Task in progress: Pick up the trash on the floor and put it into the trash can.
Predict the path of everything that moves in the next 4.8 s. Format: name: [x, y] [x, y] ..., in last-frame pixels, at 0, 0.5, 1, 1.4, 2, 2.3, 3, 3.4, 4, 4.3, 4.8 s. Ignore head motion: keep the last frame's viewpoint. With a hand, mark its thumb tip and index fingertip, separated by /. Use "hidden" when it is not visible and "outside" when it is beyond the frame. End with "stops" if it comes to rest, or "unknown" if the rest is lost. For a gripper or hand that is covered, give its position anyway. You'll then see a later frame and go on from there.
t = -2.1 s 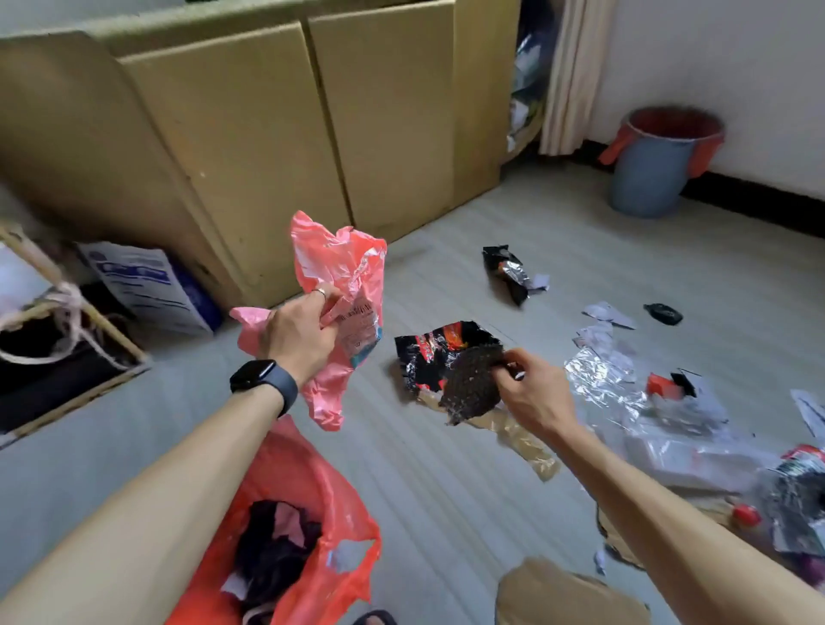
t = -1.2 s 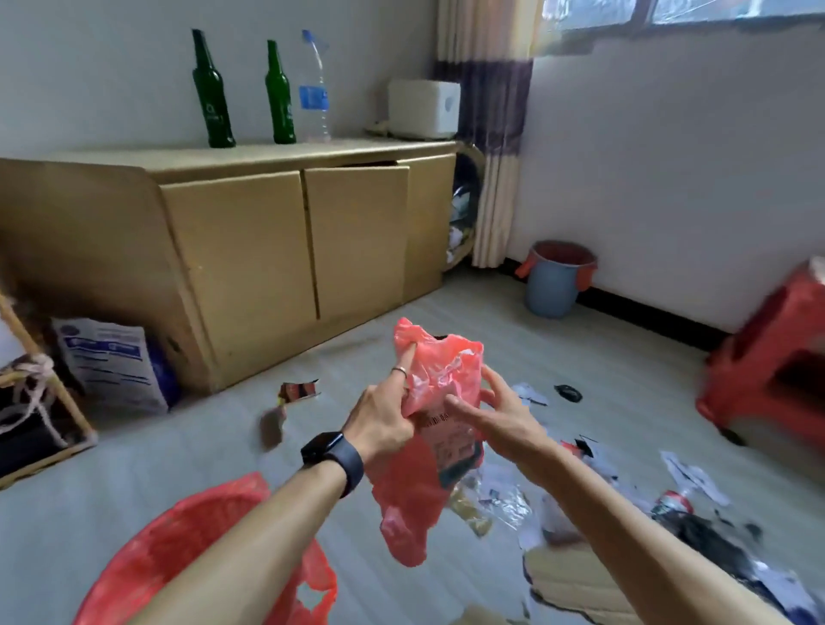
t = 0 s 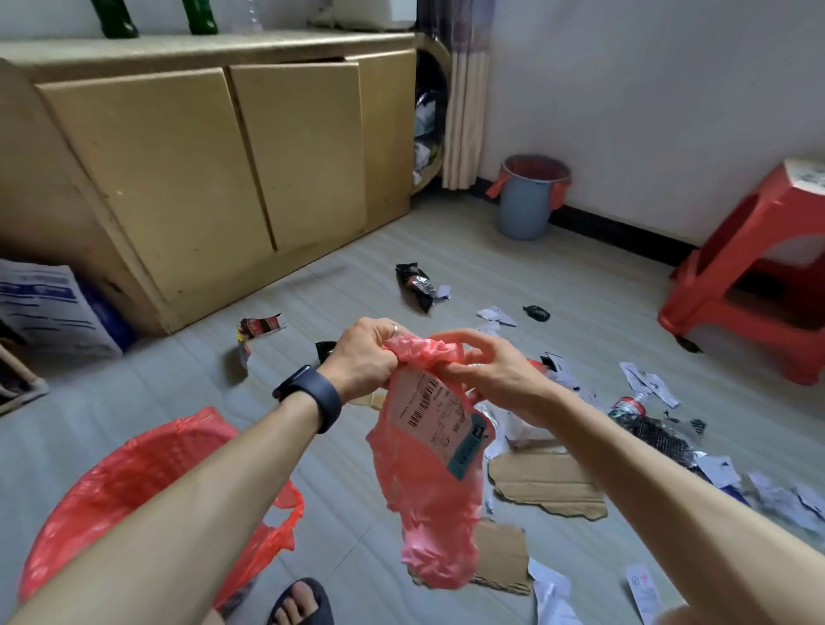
pink plastic mailer bag: [429, 445] [420, 422] [383, 406] [408, 385] [396, 356] [406, 378] [422, 381] [407, 385] [385, 365] [385, 356] [377, 334]
left hand: [404, 357]/[422, 355] [416, 352]/[414, 332] [399, 358]/[404, 335] [428, 333]/[430, 341] [398, 379]/[411, 344] [405, 375]/[413, 341] [418, 311]/[418, 301] [417, 355]/[420, 318] [391, 294]/[389, 295] [401, 345]/[402, 333] [373, 351]/[377, 299]
right hand: [438, 370]/[430, 341] [443, 361]/[430, 352] [424, 369]/[423, 342] [425, 342]/[424, 341] [395, 392]/[393, 339] [399, 392]/[404, 376] [422, 349]/[419, 322] [447, 356]/[431, 308] [417, 336]/[402, 310] [425, 358]/[403, 347] [393, 351]/[402, 308]

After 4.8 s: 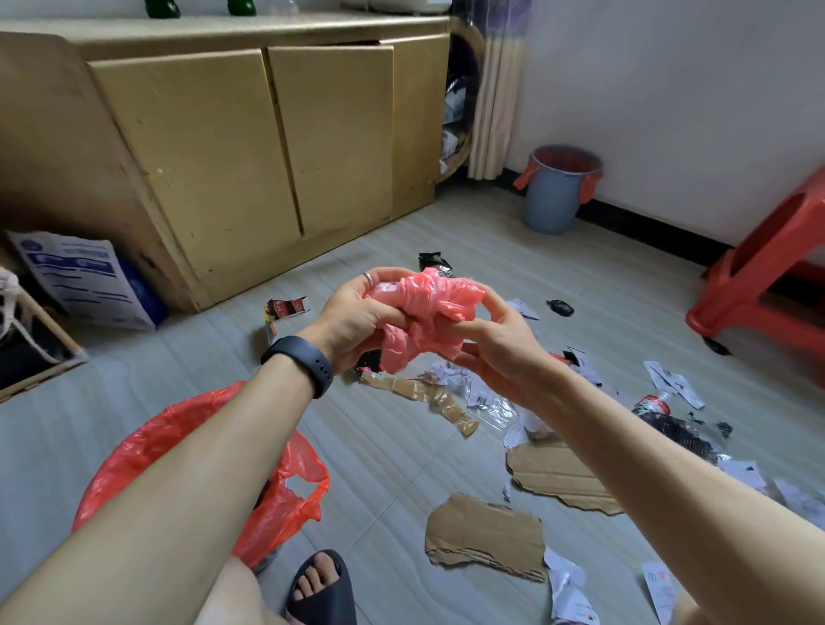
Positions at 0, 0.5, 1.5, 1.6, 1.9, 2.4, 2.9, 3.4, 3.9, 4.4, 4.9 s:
pink plastic mailer bag: [423, 312] [397, 325] [252, 491] [253, 492] [260, 499] [262, 474] [248, 485] stops
trash basket with red liner: [193, 479] [193, 479] [193, 494] [195, 499] [193, 512] [201, 508] [215, 477] stops
crumpled white paper: [445, 375] [445, 375] [445, 375] [445, 375] [445, 375] [445, 375] [445, 375] [445, 375] [445, 375] [464, 373] [451, 427]
white paper label: hidden hidden [481, 389] [481, 389] [481, 389] [481, 389] [481, 389] [481, 389] [481, 389] [476, 393] [484, 459]
clear plastic bag: [490, 402] [490, 402] [490, 402] [490, 402] [490, 402] [490, 402] [490, 402] [490, 402] [490, 402] [490, 402] [511, 403]
left hand: [409, 331]/[415, 281] [401, 326]/[403, 295] [270, 502]/[270, 493] [272, 501]/[271, 501] [257, 512]/[265, 500] [274, 487]/[268, 466] [350, 375]/[351, 358] [462, 405]/[460, 393] [443, 389]/[439, 375] [461, 373]/[458, 354] [446, 417]/[449, 419]
right hand: [431, 331]/[440, 290] [422, 326]/[417, 309] [268, 461]/[275, 455] [270, 461]/[277, 458] [273, 469]/[271, 453] [276, 462]/[286, 458] [390, 418]/[392, 392] [582, 424]/[585, 407] [501, 421]/[509, 411] [478, 398]/[486, 387] [492, 460]/[495, 453]

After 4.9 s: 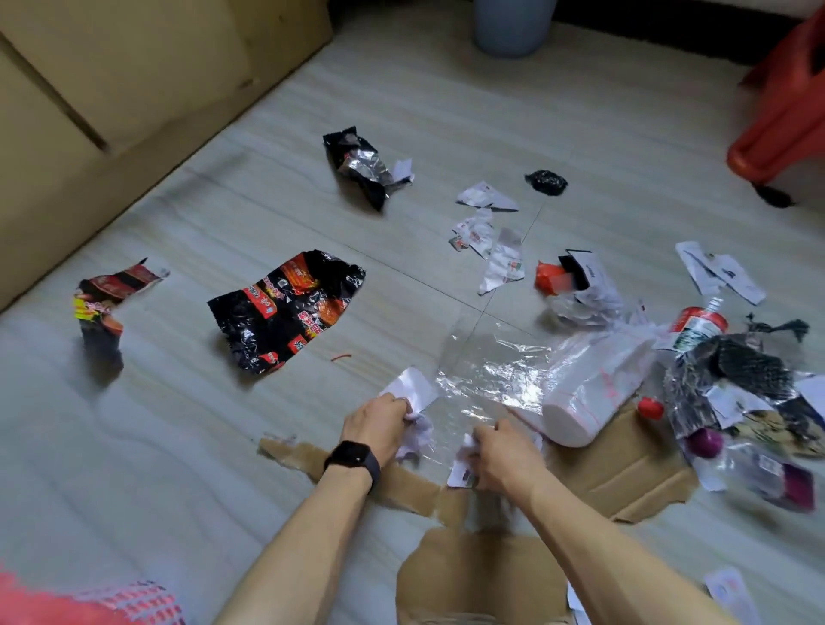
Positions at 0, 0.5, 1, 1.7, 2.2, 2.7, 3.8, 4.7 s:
crumpled white paper: [412, 410] [147, 420] outside outside outside outside outside hidden
white paper label: [464, 464] [309, 475] hidden hidden hidden hidden hidden hidden
brown packing tape strip: [391, 485] [391, 485] [391, 485] [391, 485] [394, 485] [387, 484] outside hidden
clear plastic bag: [494, 376] [475, 394] [475, 394] [475, 394] [475, 394] [479, 393] [28, 557] [260, 551]
left hand: [398, 416]/[404, 413] [69, 426]/[65, 436] outside [186, 500]/[215, 451] [379, 471]/[376, 436] [373, 468]/[371, 461] outside outside
right hand: [476, 462]/[479, 447] [320, 467]/[330, 478] outside [473, 423]/[472, 368] [502, 485]/[507, 420] [506, 469]/[493, 453] outside [386, 518]/[286, 549]

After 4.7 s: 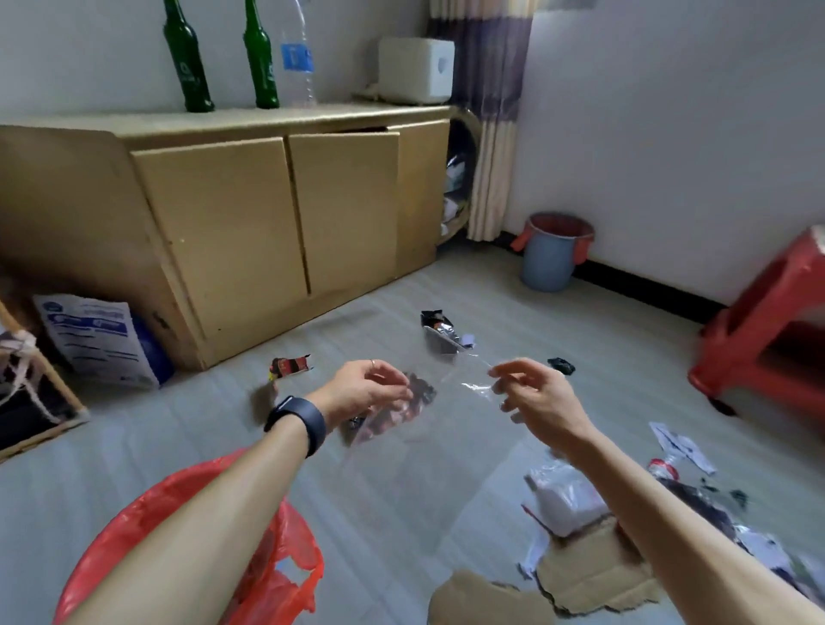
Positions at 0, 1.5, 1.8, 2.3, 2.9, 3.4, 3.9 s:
clear plastic bag: [438, 432] [456, 422] [451, 420] [441, 419] [446, 397] [436, 406] [437, 395]
left hand: [403, 396]/[400, 388] [419, 409]/[418, 378] [410, 392]/[398, 391] [416, 375]/[394, 383] [395, 380]/[407, 367] [402, 397]/[397, 364] [405, 374]/[412, 367]
right hand: [503, 379]/[489, 374] [495, 405]/[495, 368] [493, 403]/[502, 400] [474, 408]/[493, 388] [501, 385]/[488, 368] [505, 402]/[473, 388] [495, 403]/[485, 384]

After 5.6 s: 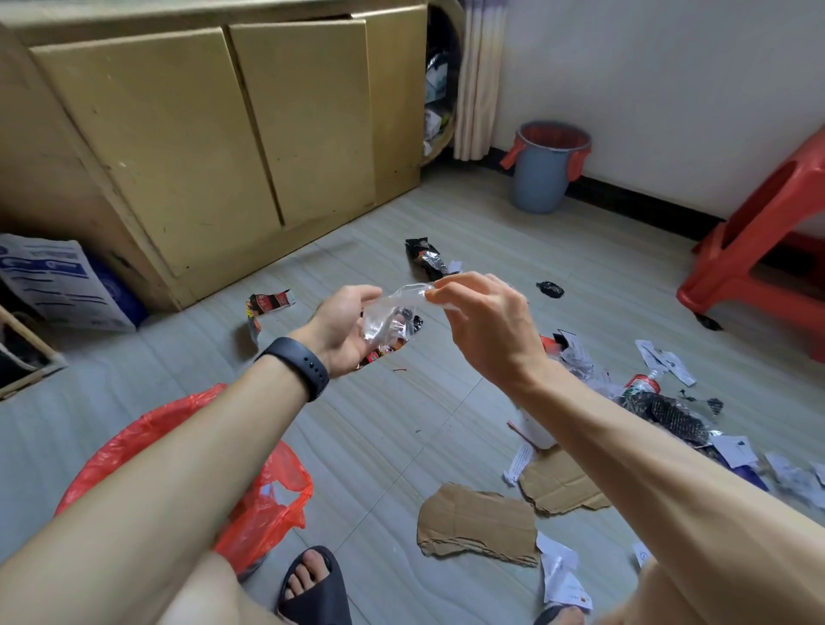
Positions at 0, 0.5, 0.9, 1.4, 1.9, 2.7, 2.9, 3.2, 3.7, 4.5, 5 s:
trash basket with red liner: [181, 483] [181, 483] [181, 483] [181, 483] [181, 483] [181, 483] [181, 483] [181, 483] [181, 483] [186, 512] [195, 529]
clear plastic bag: [396, 312] [389, 308] [401, 329] [402, 337] [425, 331] [406, 334] [418, 318] [421, 329] [354, 301] hidden hidden
left hand: [384, 298]/[397, 307] [372, 297]/[368, 283] [382, 307]/[377, 284] [388, 325]/[393, 314] [407, 314]/[406, 313] [403, 320]/[396, 316] [411, 327]/[410, 313] [426, 349]/[413, 319] [335, 314]/[327, 308] [183, 505]/[194, 499] [198, 493]/[205, 483]
right hand: [448, 302]/[433, 296] [398, 352]/[398, 337] [399, 350]/[399, 296] [395, 348]/[394, 303] [411, 331]/[435, 323] [400, 346]/[431, 333] [408, 325]/[422, 335] [418, 327]/[419, 341] [380, 343]/[377, 329] [256, 461]/[259, 410] [254, 457]/[256, 410]

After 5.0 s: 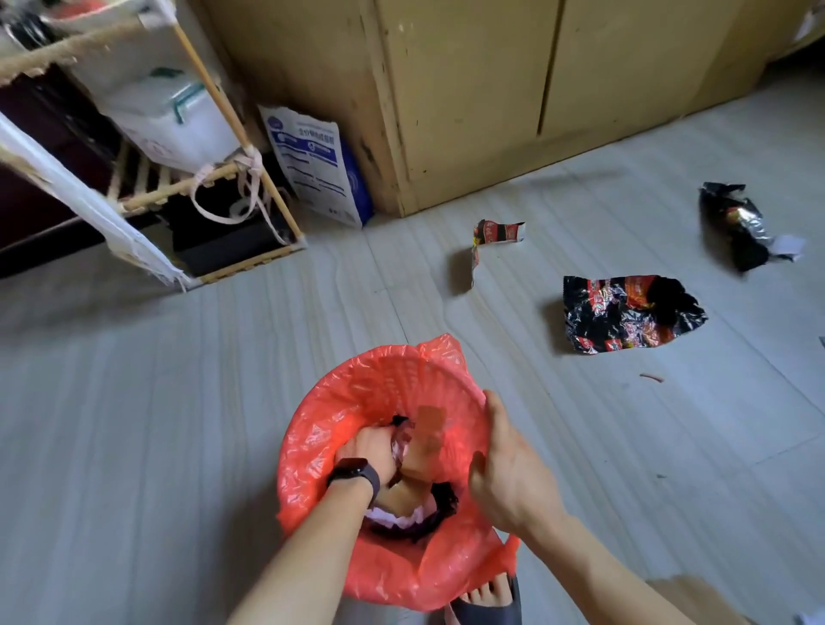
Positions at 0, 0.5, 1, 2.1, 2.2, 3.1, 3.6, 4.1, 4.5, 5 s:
trash basket with red liner: [389, 474] [397, 439] stops
small torn snack wrapper: [491, 236] [491, 236] [491, 236] [506, 248] [506, 250] [382, 485] [401, 464] [387, 456] [389, 545] hidden
left hand: [399, 441]/[405, 428] [402, 414]/[412, 391] [532, 329]/[535, 313] [490, 274]/[491, 272] [493, 272]/[491, 260] [391, 526]/[397, 528] [430, 522]/[420, 443] [436, 517]/[419, 448] [505, 419]/[509, 395] [641, 400]/[641, 381]
right hand: [479, 456]/[488, 392] [486, 448]/[504, 390] [640, 406]/[656, 354] [653, 400]/[654, 388] [657, 402]/[655, 392] [445, 496]/[446, 461] [480, 496]/[497, 434] [474, 493]/[500, 429] [566, 491]/[582, 434] [742, 515]/[754, 496]

